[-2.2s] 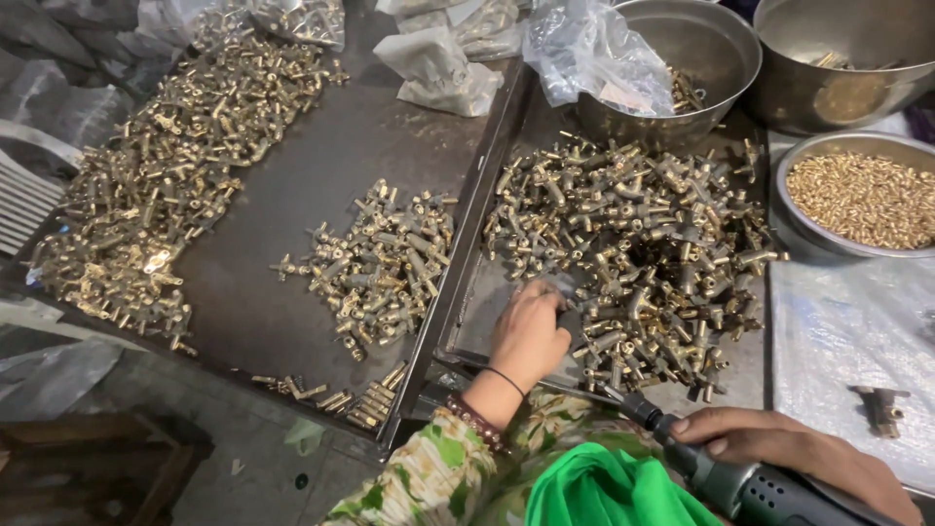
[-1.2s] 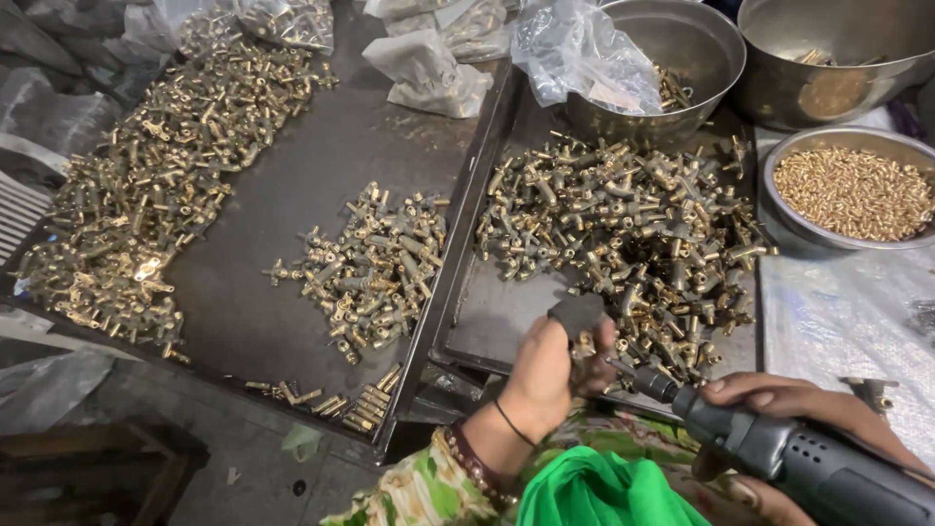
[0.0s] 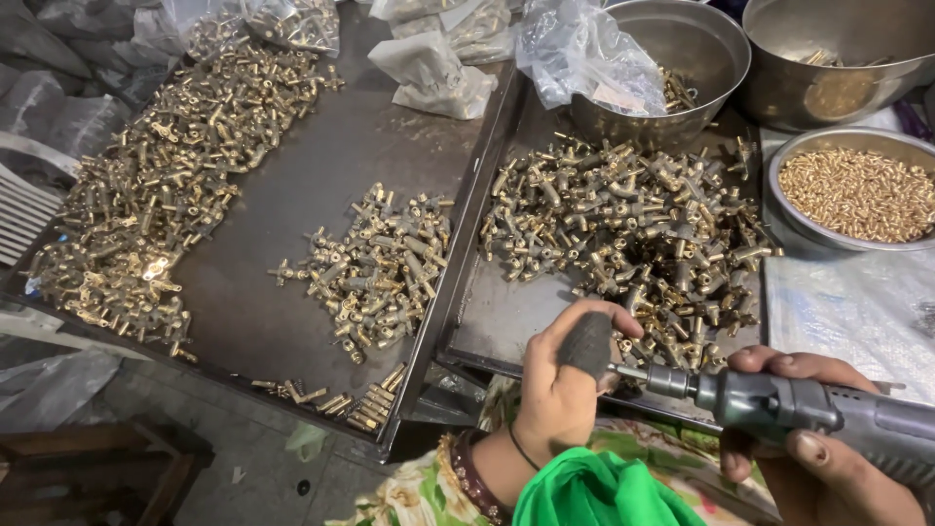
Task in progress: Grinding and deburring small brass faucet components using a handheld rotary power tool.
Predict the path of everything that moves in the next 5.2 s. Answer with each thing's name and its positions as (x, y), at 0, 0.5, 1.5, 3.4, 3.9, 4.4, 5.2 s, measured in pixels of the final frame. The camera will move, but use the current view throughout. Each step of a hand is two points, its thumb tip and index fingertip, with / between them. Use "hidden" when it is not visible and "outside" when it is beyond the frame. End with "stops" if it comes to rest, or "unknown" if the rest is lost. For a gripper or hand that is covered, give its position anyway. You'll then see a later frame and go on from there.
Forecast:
handheld rotary power tool: (811, 411) (734, 485) (777, 445) (735, 443) stops
brass faucet component: hidden hidden (602, 361) hidden (686, 340) (677, 328) (669, 335)
left hand: (598, 339)/(633, 331) (545, 342)/(564, 297) (596, 311)/(615, 353) (749, 357)/(765, 347) (687, 286)/(715, 320) (677, 283)/(713, 311) (668, 286)/(698, 284)
right hand: (800, 445)/(782, 369) (729, 515)/(702, 450) (744, 475)/(761, 402) unknown

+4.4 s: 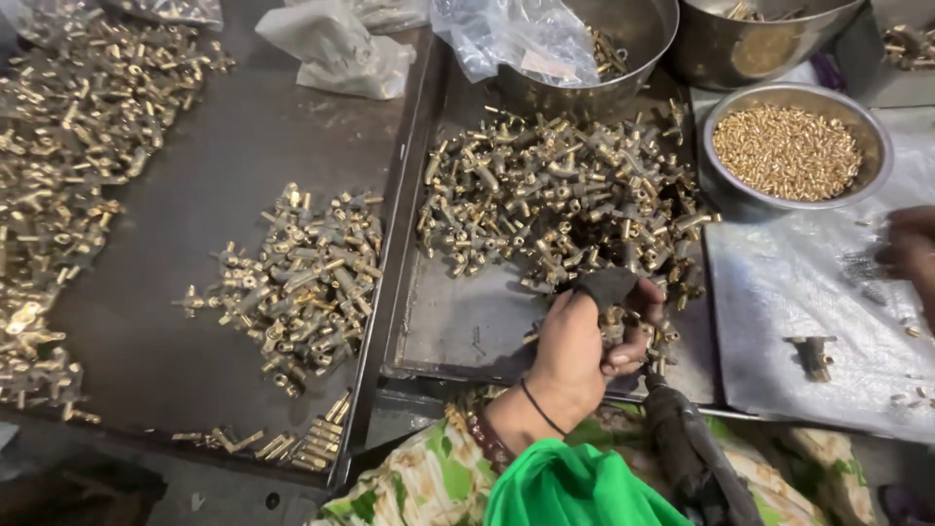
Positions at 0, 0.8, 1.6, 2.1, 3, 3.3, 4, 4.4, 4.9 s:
handheld rotary power tool: (698, 465) (698, 465) (714, 446) (825, 378) (817, 427) (814, 460) (808, 457) (822, 449) (811, 398)
brass faucet component: (617, 324) (610, 334) (591, 322) (593, 338) (586, 348) (593, 364) (591, 366) (587, 363) (592, 370)
left hand: (613, 277)/(649, 303) (603, 281)/(632, 279) (585, 263)/(629, 302) (595, 285)/(635, 320) (595, 292)/(650, 334) (603, 310)/(649, 327) (596, 316)/(636, 324) (590, 308)/(628, 322) (579, 348)/(632, 326)

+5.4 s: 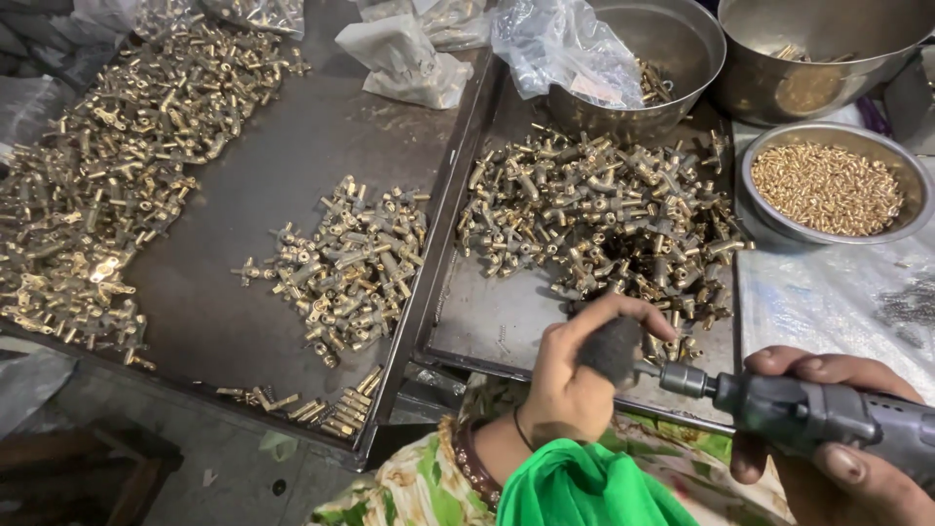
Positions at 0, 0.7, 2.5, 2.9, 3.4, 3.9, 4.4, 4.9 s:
handheld rotary power tool: (836, 418) (841, 436) (787, 503) (819, 471) (816, 473) (806, 393) (808, 410) (780, 442)
brass faucet component: (634, 362) (622, 366) (607, 379) (611, 384) (598, 370) (702, 394) (640, 372) (591, 354)
left hand: (624, 328)/(662, 331) (627, 315)/(668, 320) (637, 325)/(676, 358) (616, 349)/(662, 344) (608, 307)/(647, 332) (757, 451)/(761, 331) (747, 420)/(750, 354) (604, 297)/(639, 333)
right hand: (837, 452)/(815, 373) (843, 480)/(839, 390) (832, 505)/(813, 490) (799, 515)/(822, 415) (802, 516)/(823, 416) (715, 408)/(716, 368) (711, 438)/(712, 389) (752, 473)/(781, 392)

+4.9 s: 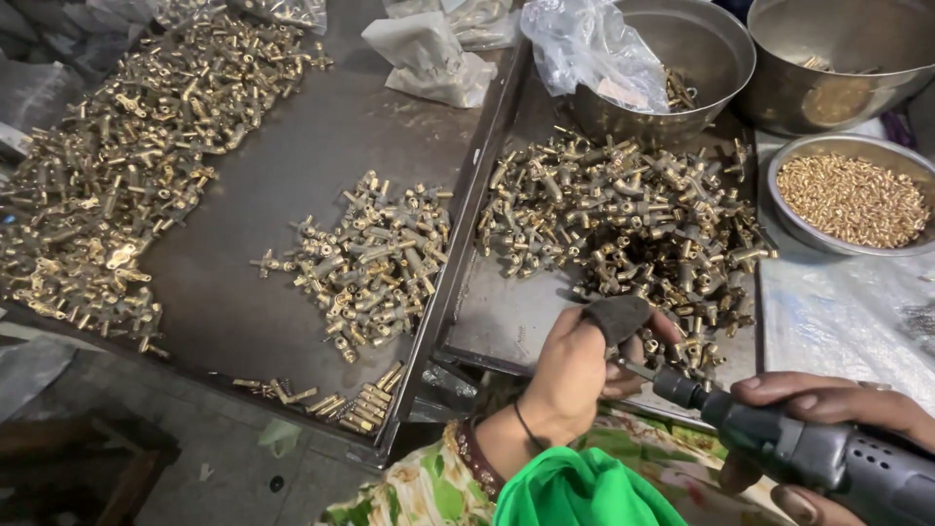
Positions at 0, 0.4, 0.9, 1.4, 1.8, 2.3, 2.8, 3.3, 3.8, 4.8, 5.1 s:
handheld rotary power tool: (806, 450) (827, 443) (824, 459) (819, 464) (817, 471) (822, 472) (826, 482) (843, 469) (807, 467) (796, 492) (819, 487)
brass faucet component: (615, 355) (617, 358) (620, 360) (616, 363) (617, 362) (617, 364) (745, 449) (736, 442) (619, 358) (621, 380) (616, 359)
left hand: (630, 299)/(665, 336) (626, 299)/(671, 328) (627, 305)/(671, 330) (625, 328)/(672, 339) (622, 328)/(667, 336) (624, 320)/(670, 335) (777, 514)/(826, 426) (794, 501)/(799, 398) (628, 305)/(666, 351) (642, 337)/(682, 360) (627, 301)/(683, 351)
right hand: (777, 480)/(810, 400) (802, 478)/(825, 393) (792, 491)/(825, 405) (774, 485)/(809, 412) (779, 492)/(819, 412) (784, 499)/(819, 417) (751, 465)/(778, 398) (751, 448)/(781, 385) (767, 488)/(808, 418) (807, 472)/(780, 462) (840, 462)/(800, 438)

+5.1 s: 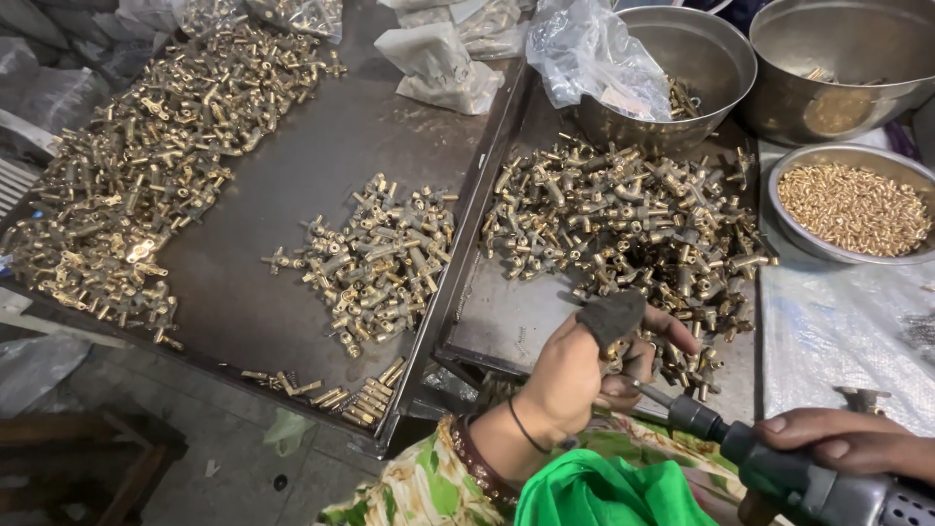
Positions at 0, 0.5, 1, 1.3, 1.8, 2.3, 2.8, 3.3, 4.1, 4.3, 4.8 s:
handheld rotary power tool: (825, 488) (811, 495) (751, 496) (757, 488) (740, 497) (743, 489) (739, 478) (802, 422) (777, 481) (741, 481) (785, 483)
brass faucet component: (617, 354) (624, 375) (625, 382) (616, 370) hidden hidden hidden hidden hidden hidden hidden
brass faucet component: hidden hidden hidden hidden hidden hidden (573, 277) (613, 343) (620, 351) (620, 358) hidden
left hand: (628, 297)/(683, 346) (649, 330)/(698, 348) (661, 336)/(696, 370) (650, 326)/(685, 363) (548, 273)/(551, 243) (591, 291)/(595, 272) (588, 286)/(588, 266) (621, 293)/(634, 331) (643, 316)/(666, 353) (644, 322)/(667, 360) (478, 242)/(480, 256)
right hand: (847, 463)/(807, 438) (827, 465)/(790, 460) (786, 519)/(768, 504) (793, 510)/(769, 483) (766, 497)/(724, 467) (766, 503)/(723, 482) (771, 494)/(729, 455) (765, 448)/(790, 376) (798, 478)/(775, 455) (779, 499)/(744, 483) (798, 464)/(775, 451)

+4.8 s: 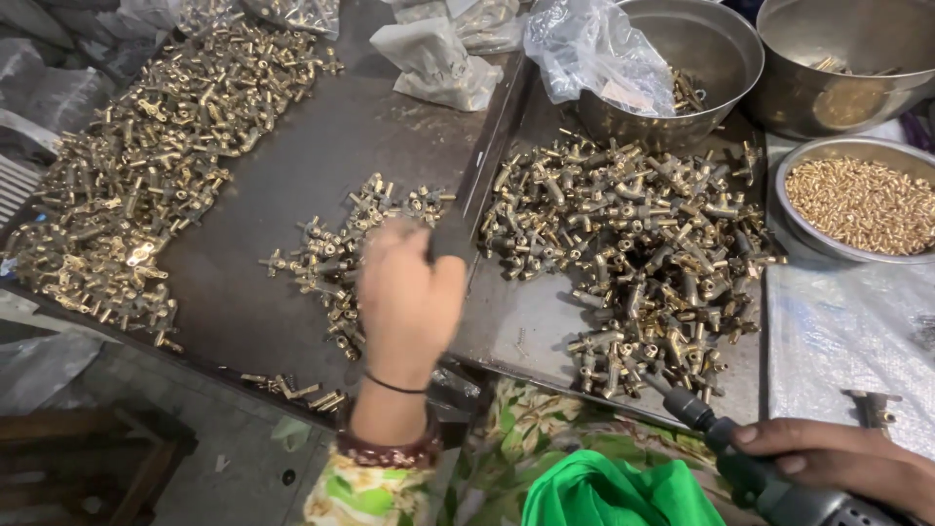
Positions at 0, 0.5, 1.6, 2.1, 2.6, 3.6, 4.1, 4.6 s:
handheld rotary power tool: (789, 494) (767, 497) (813, 448) (816, 457) (835, 413) (839, 412) (827, 420) (766, 449)
brass faucet component: hidden hidden (614, 351) (609, 356) (623, 377) (639, 374) hidden hidden
left hand: (473, 249)/(476, 261) (548, 314)/(562, 284) (616, 322)/(618, 341) (619, 296)/(661, 361) (618, 330)/(660, 337) (618, 357)/(664, 331) (466, 240)/(457, 228) (545, 321)/(549, 295)
right hand: (803, 475)/(780, 461) (789, 501)/(753, 476) (759, 466)/(788, 400) (786, 489)/(809, 410) (843, 436)/(798, 374) (836, 440)/(791, 375) (811, 461)/(798, 388) (731, 478)/(734, 411)

